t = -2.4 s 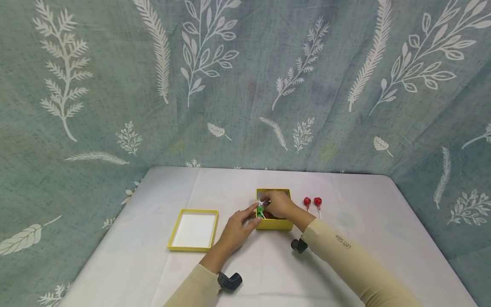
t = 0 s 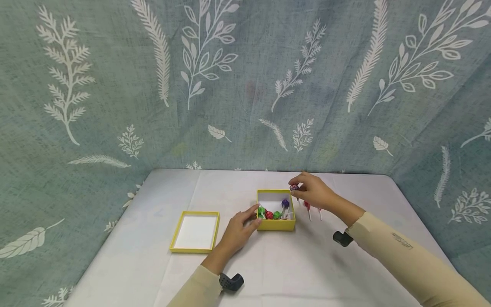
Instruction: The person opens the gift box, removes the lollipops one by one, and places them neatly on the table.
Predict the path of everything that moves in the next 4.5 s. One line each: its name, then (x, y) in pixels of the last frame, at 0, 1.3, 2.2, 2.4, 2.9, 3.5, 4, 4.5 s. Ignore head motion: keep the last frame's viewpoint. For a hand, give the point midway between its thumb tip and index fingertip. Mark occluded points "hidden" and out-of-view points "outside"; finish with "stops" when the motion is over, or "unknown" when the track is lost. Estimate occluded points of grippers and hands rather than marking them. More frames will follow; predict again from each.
purple lollipop: (295, 189) (325, 204) (329, 203) stops
right hand: (280, 190) (312, 202) (317, 199) stops

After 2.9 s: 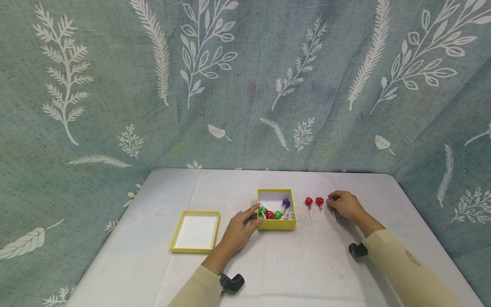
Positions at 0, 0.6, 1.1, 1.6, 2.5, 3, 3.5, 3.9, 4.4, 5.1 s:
right hand: (318, 200) (319, 201) (319, 202) (319, 201) (315, 197) (301, 194) (276, 191) (263, 193) (254, 202) (257, 202)

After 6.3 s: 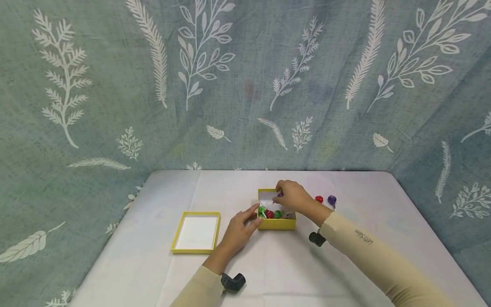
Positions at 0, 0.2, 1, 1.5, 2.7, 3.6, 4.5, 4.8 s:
purple lollipop: (280, 195) (280, 205) hidden hidden hidden hidden (276, 196) (280, 193)
right hand: (265, 195) (267, 198) (259, 204) (261, 202) (259, 200) (262, 203) (263, 199) (267, 194)

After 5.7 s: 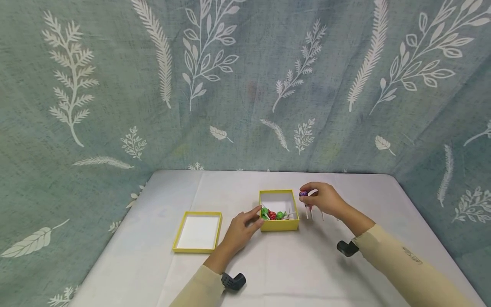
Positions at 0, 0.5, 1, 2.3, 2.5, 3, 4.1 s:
purple lollipop: (303, 195) (312, 197) (323, 196) (344, 198) (345, 200) (346, 201) hidden
right hand: (290, 195) (298, 196) (310, 195) (331, 197) (334, 198) (335, 201) (320, 190)

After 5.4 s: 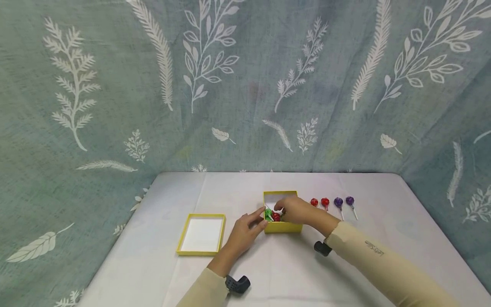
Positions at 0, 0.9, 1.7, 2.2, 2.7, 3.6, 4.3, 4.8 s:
green lollipop: hidden hidden (285, 204) (287, 200) (295, 197) (311, 197) (329, 200) (347, 202)
right hand: (268, 215) (269, 213) (272, 206) (273, 200) (282, 196) (298, 197) (316, 198) (333, 199)

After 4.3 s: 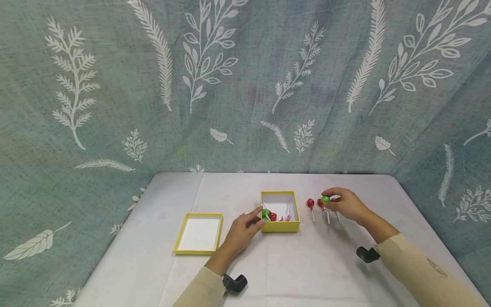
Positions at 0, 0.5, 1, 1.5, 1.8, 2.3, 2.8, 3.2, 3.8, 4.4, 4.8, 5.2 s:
green lollipop: (325, 200) (342, 202) (353, 199) (356, 199) stops
right hand: (313, 199) (329, 199) (340, 196) (344, 197) (345, 197) (346, 198) (346, 200) (346, 197) (318, 189) (277, 191) (259, 206) (257, 212)

